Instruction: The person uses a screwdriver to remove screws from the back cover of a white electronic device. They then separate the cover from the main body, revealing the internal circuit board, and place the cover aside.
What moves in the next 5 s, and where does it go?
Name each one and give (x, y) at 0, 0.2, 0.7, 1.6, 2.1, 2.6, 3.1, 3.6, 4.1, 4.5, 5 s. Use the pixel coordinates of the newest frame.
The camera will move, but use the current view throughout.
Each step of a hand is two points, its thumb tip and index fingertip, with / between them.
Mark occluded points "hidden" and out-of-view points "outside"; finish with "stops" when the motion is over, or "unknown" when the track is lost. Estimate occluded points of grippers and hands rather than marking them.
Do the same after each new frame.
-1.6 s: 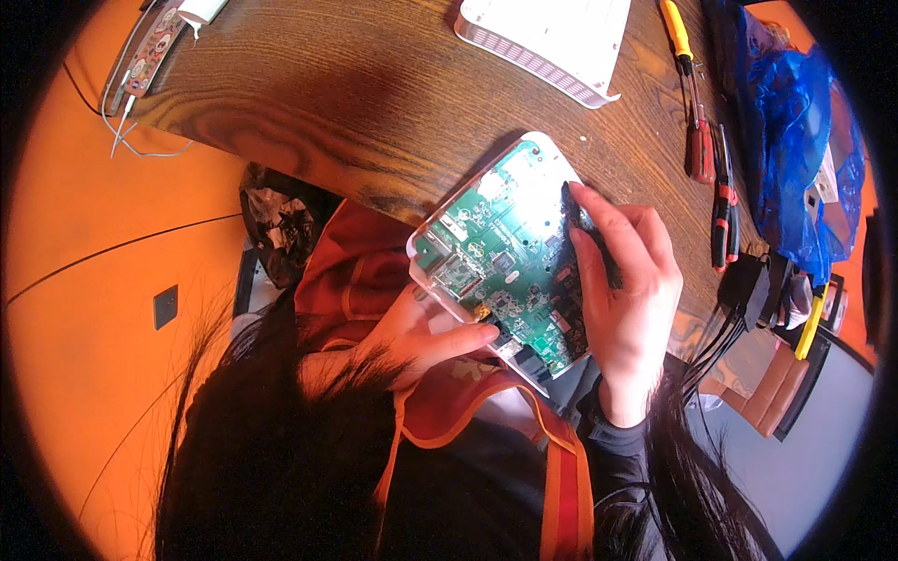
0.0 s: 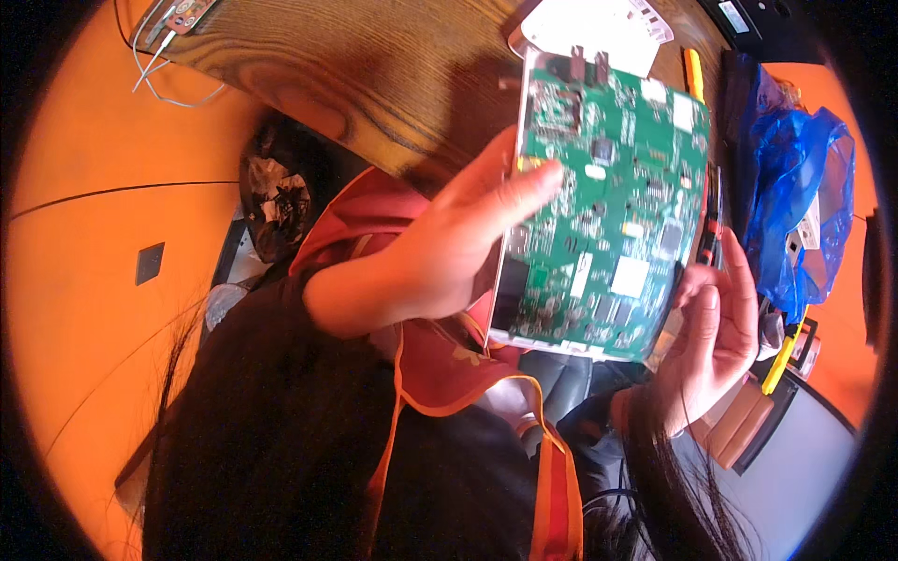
white device with exposed green circuit board: (600, 210) (614, 176) (607, 153) (548, 103) (553, 119) (614, 156) (665, 163) (651, 178) (655, 185) (593, 133) (565, 139)
left hand: (554, 174)/(577, 140) (527, 99)/(588, 109) (471, 43)/(559, 78) (488, 123)/(498, 59) (505, 144)/(529, 96) (573, 203)/(555, 93) (616, 308)/(610, 70) (641, 325)/(631, 84) (679, 288)/(632, 72) (581, 193)/(561, 84) (523, 211)/(545, 122)
right hand: (694, 279)/(726, 231) (708, 281)/(748, 223) (730, 281)/(760, 228) (600, 268)/(716, 192) (653, 264)/(693, 246) (710, 239)/(699, 248) (711, 229)/(741, 180) (690, 224)/(707, 176) (664, 201)/(674, 160) (680, 198)/(689, 178) (733, 171)/(762, 126)

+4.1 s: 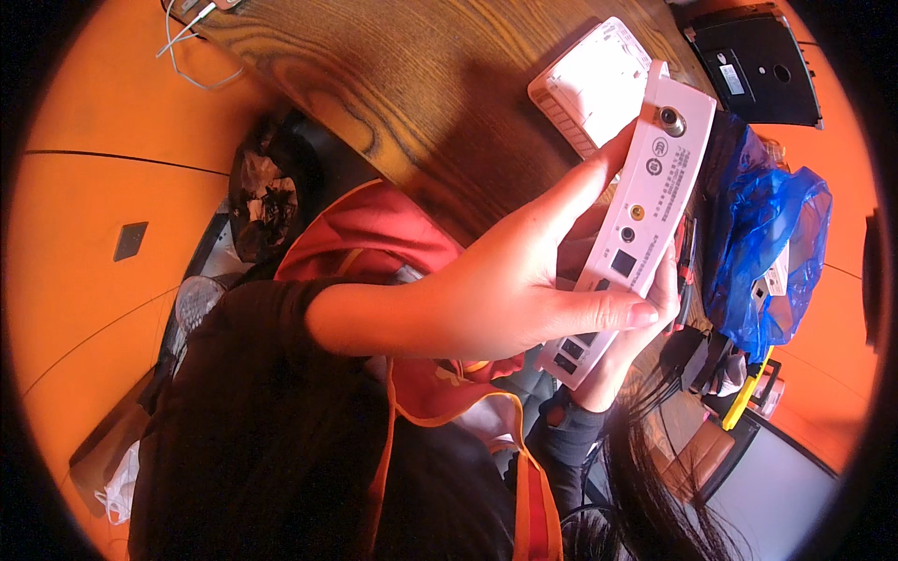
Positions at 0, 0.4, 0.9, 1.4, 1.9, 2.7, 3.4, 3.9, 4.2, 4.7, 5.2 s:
white device with exposed green circuit board: (638, 231) (579, 183) (542, 185) (546, 201) (547, 213) (542, 155) (542, 140) (537, 155) (506, 216) (491, 219) (505, 231)
left hand: (656, 316)/(636, 135) (580, 233)/(571, 136) (528, 244)/(553, 168) (507, 260)/(538, 181) (539, 283)/(574, 199) (520, 163)/(554, 153) (506, 164)/(525, 130) (528, 179)/(545, 140) (508, 269)/(522, 216) (484, 282)/(492, 209) (467, 321)/(474, 317)
right hand: (643, 246)/(656, 210) (659, 244)/(669, 228) (709, 225)/(739, 187) (724, 194)/(710, 176) (711, 197)/(698, 188) (647, 272)/(665, 218) (656, 273)/(665, 213) (672, 361)/(693, 373) (677, 535)/(684, 522) (678, 464)/(724, 453) unknown

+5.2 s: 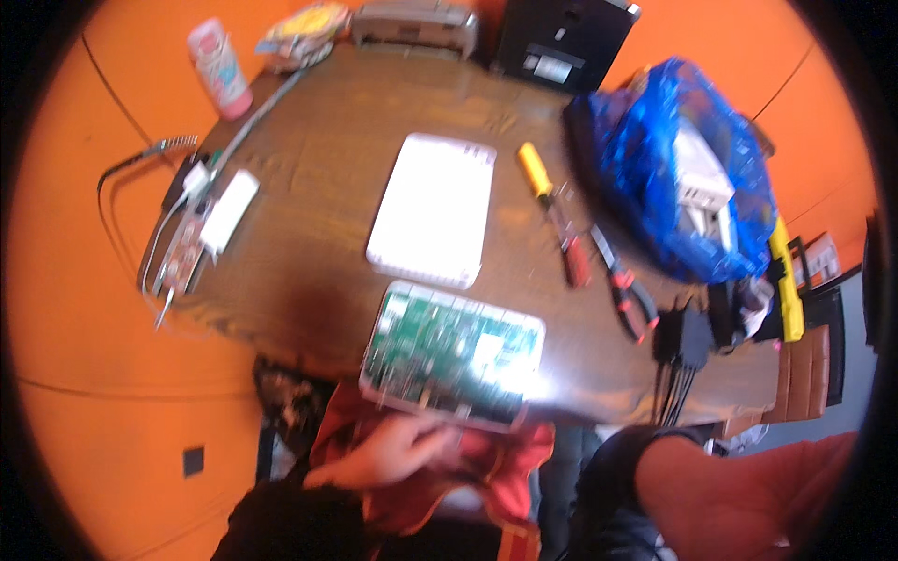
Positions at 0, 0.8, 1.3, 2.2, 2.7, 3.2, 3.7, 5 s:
dirty white work glove with blue cuff: (754, 300) (754, 300) (754, 300) (648, 348) (597, 395) (576, 419) (592, 466) (629, 445)
left hand: (445, 438)/(457, 432) (287, 340)/(294, 310) (312, 328)/(323, 294) (567, 434)/(591, 408) (576, 454)/(589, 441) (527, 454)/(540, 409) (535, 496)/(570, 476) (580, 527)/(601, 517)

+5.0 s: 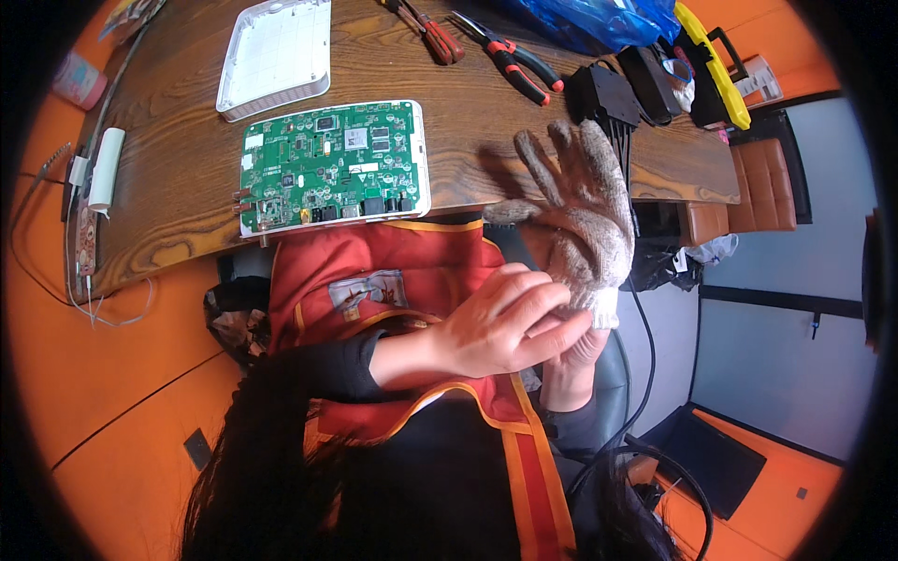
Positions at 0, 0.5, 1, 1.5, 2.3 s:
dirty white work glove with blue cuff: (579, 217) (540, 219) (565, 195) (580, 92) (574, 81)
left hand: (561, 335)/(581, 314) (591, 331)/(610, 308) (534, 289)/(575, 241) unknown
right hand: (593, 298)/(581, 233) (524, 315)/(575, 257) (621, 223)/(647, 187) (568, 97)/(616, 68) (545, 142)/(587, 92)

